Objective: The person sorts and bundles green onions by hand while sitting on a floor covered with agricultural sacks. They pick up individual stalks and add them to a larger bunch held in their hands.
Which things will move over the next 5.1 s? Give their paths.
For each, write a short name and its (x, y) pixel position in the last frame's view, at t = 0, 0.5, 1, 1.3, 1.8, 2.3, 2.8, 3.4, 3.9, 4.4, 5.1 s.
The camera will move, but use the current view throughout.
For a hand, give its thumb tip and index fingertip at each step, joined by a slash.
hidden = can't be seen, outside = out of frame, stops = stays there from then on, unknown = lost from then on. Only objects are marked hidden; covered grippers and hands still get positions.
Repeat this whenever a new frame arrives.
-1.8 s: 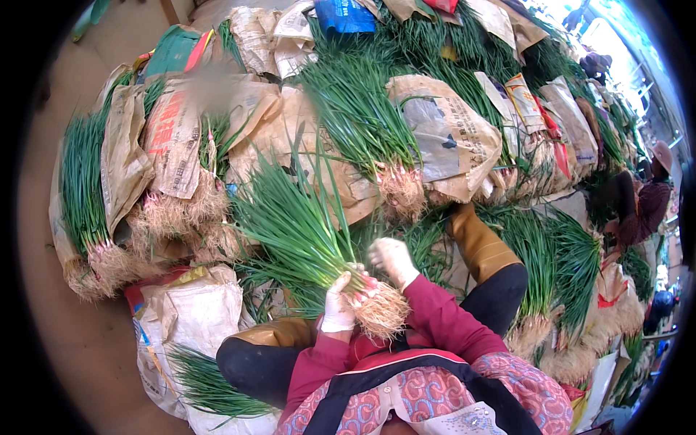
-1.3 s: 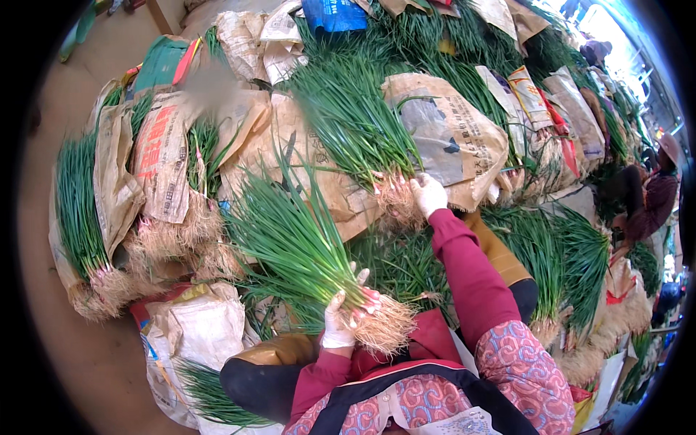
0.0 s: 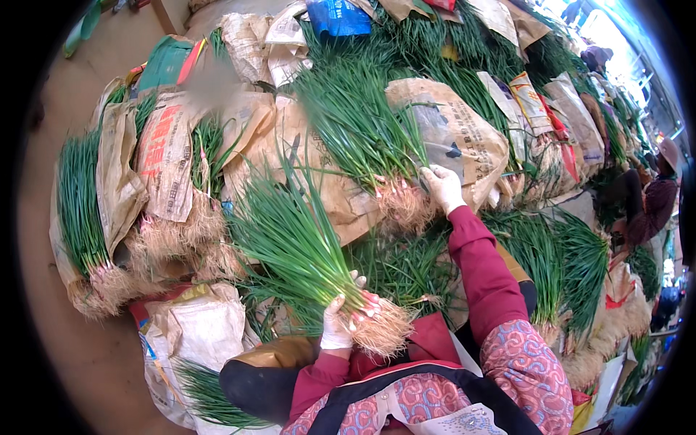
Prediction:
green onion stalk: hidden hidden (361, 153) (365, 177) (367, 191) (362, 196) (344, 245) (339, 236) hidden hidden hidden
green onion stalk: hidden hidden hidden hidden hidden hidden hidden hidden hidden (360, 185) (344, 238)
left hand: (341, 296)/(351, 274) (326, 298)/(341, 273) (332, 295)/(345, 274) (331, 295)/(343, 273) (335, 297)/(348, 275) (331, 299)/(346, 278) (343, 298)/(357, 281) (344, 293)/(357, 288) (342, 295)/(364, 280) (335, 295)/(356, 279) (345, 298)/(358, 286)
right hand: (423, 171)/(421, 170) (400, 262)/(397, 250) (410, 175)/(405, 179) (403, 205)/(395, 216) (381, 239)/(387, 237) (371, 244)/(375, 241) (373, 293)/(379, 291) (357, 266)/(364, 273) (381, 250)/(391, 245) (382, 221)/(379, 229) (355, 267)/(352, 272)

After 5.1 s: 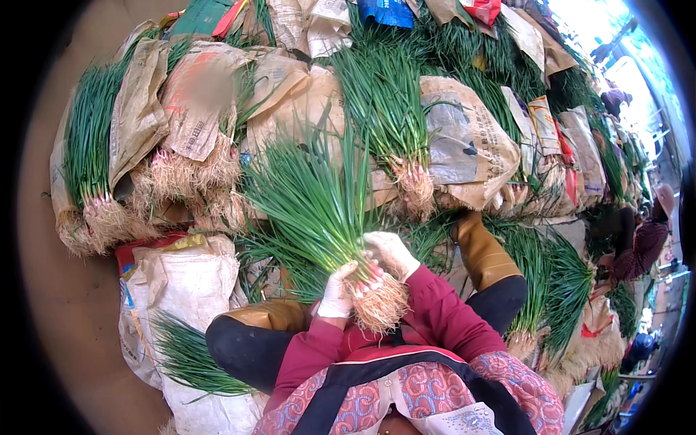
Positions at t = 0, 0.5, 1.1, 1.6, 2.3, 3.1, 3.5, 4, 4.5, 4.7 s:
green onion stalk: hidden (391, 134) (389, 136) (358, 205) (358, 208) hidden hidden hidden hidden hidden
green onion stalk: hidden hidden hidden hidden hidden hidden hidden hidden (392, 133) (399, 159)
right hand: (366, 237)/(363, 242) (414, 174)/(419, 166) (410, 173)/(415, 175) (385, 251)/(392, 252) (373, 242)/(370, 248) (400, 286)/(398, 278) (372, 227)/(371, 235) (415, 253)/(418, 243) (410, 161)/(412, 164) (405, 208)/(407, 201)

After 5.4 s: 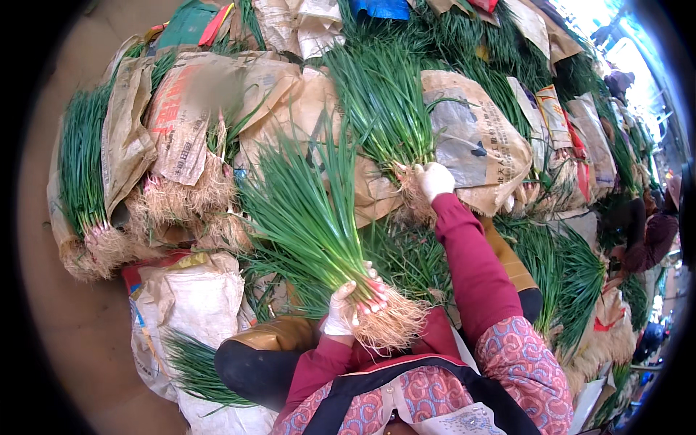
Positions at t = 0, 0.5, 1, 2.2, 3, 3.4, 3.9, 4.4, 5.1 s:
green onion stalk: (391, 141) (385, 161) (362, 228) (367, 226) (369, 231) hidden hidden hidden hidden
green onion stalk: hidden hidden hidden hidden hidden hidden hidden (382, 138) (383, 160)
right hand: (419, 169)/(426, 172) (419, 203)/(418, 208) (388, 271)/(377, 272) (371, 269)/(374, 273) (391, 280)/(387, 277) (374, 259)/(362, 266) (394, 241)/(401, 244) (400, 176)/(407, 174) (407, 213)/(411, 208)

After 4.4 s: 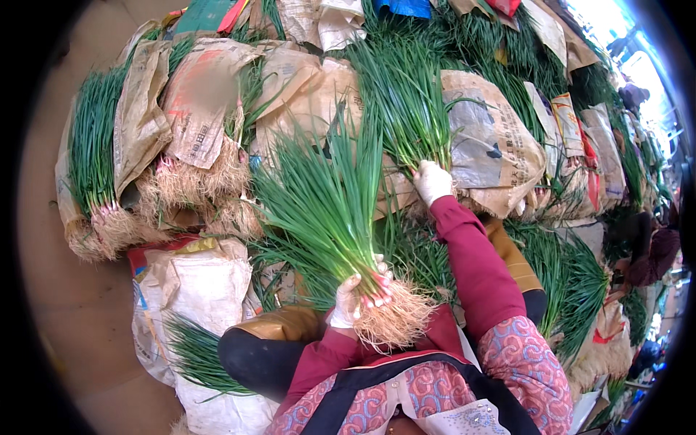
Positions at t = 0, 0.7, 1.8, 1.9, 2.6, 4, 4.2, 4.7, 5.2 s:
green onion stalk: (400, 133) (401, 154) (389, 213) (389, 217) hidden hidden hidden hidden hidden
green onion stalk: hidden hidden hidden hidden hidden (404, 139) (399, 145) (379, 214) (390, 217)
right hand: (416, 172)/(422, 171) (422, 208)/(425, 204) (400, 238)/(405, 241) (401, 243)/(407, 246) (430, 210)/(432, 208) (415, 181)/(420, 180) (420, 182)/(423, 185) (390, 237)/(381, 247) (398, 240)/(400, 245)

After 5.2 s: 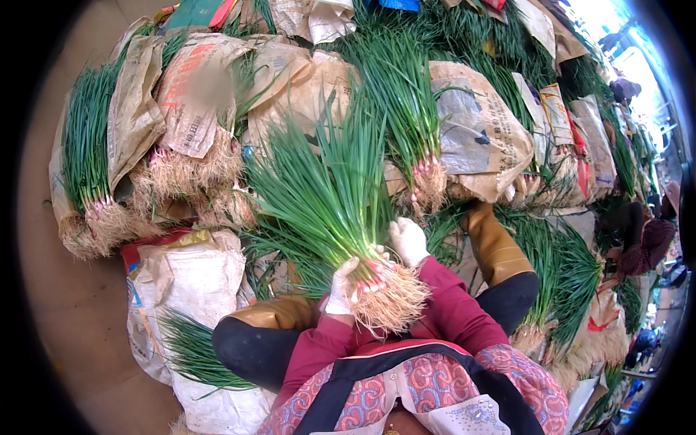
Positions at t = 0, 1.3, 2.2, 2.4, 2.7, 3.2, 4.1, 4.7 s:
large bunch of green onions: (344, 224) (337, 227) (340, 227) (340, 228) (334, 229) (336, 225) (328, 231) (336, 228)
green onion stalk: hidden (401, 158) (370, 211) hidden hidden hidden hidden hidden
green onion stalk: hidden hidden hidden hidden (389, 143) (398, 160) (374, 181) (374, 203)
left hand: (355, 259)/(377, 249) (353, 259)/(372, 241) (352, 255)/(373, 248) (352, 260)/(374, 242) (345, 263)/(370, 242) (338, 262)/(362, 239) (336, 262)/(360, 239) (344, 257)/(369, 263)
right hand: (389, 226)/(391, 232) (409, 200)/(410, 204) (381, 252)/(384, 255) (405, 183)/(406, 176) (402, 178)/(406, 177) (422, 188)/(419, 185) (393, 202)/(397, 200) (398, 253)/(388, 254)

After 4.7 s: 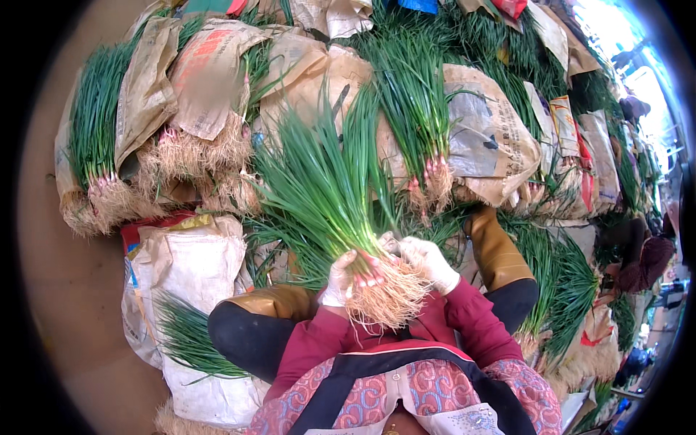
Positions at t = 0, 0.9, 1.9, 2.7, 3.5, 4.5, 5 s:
large bunch of green onions: (344, 220) (341, 222) (364, 214) (389, 171) (140, 344) (203, 343) (203, 343)
handful of loose green onion leaves: hidden hidden hidden hidden (350, 297) (329, 254) (334, 259)
left hand: (349, 248)/(374, 256) (354, 251)/(371, 261) (374, 228)/(382, 227) (388, 182)/(401, 181) (181, 332)/(187, 324) (246, 347)/(250, 345) (222, 278)/(204, 256)
right hand: (403, 249)/(392, 249) (381, 230)/(376, 241) (412, 221)/(392, 218) (434, 270)/(437, 258) (393, 251)/(389, 242) (352, 277)/(354, 277) (443, 163)/(447, 162)

